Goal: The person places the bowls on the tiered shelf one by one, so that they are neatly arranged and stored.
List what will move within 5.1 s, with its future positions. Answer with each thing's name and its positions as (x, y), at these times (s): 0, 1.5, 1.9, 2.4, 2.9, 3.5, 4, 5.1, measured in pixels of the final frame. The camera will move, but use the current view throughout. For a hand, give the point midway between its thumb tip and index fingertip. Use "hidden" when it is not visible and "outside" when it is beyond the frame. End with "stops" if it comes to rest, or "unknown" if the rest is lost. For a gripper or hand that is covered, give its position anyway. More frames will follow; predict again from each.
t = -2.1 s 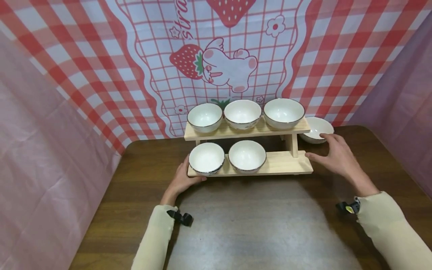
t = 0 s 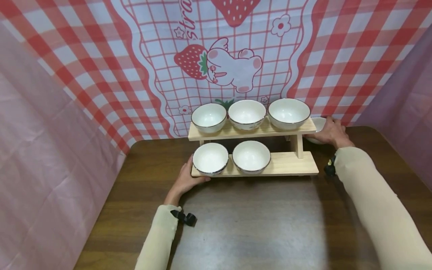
white ceramic bowl with dark rim: (317, 130) (325, 143) (329, 147) (335, 154) (336, 159) (329, 163) (314, 165) (292, 157)
right hand: (318, 125) (322, 139) (328, 144) (335, 150) (336, 155) (328, 160) (314, 163) (292, 153)

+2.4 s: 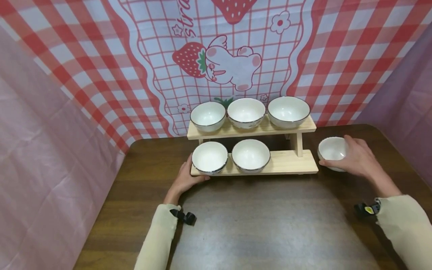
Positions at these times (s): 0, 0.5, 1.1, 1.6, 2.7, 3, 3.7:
white ceramic bowl with dark rim: (335, 153) (336, 157) (329, 161) (314, 164) (292, 156) stops
right hand: (335, 148) (336, 153) (328, 158) (314, 162) (291, 152) (290, 151) (288, 150)

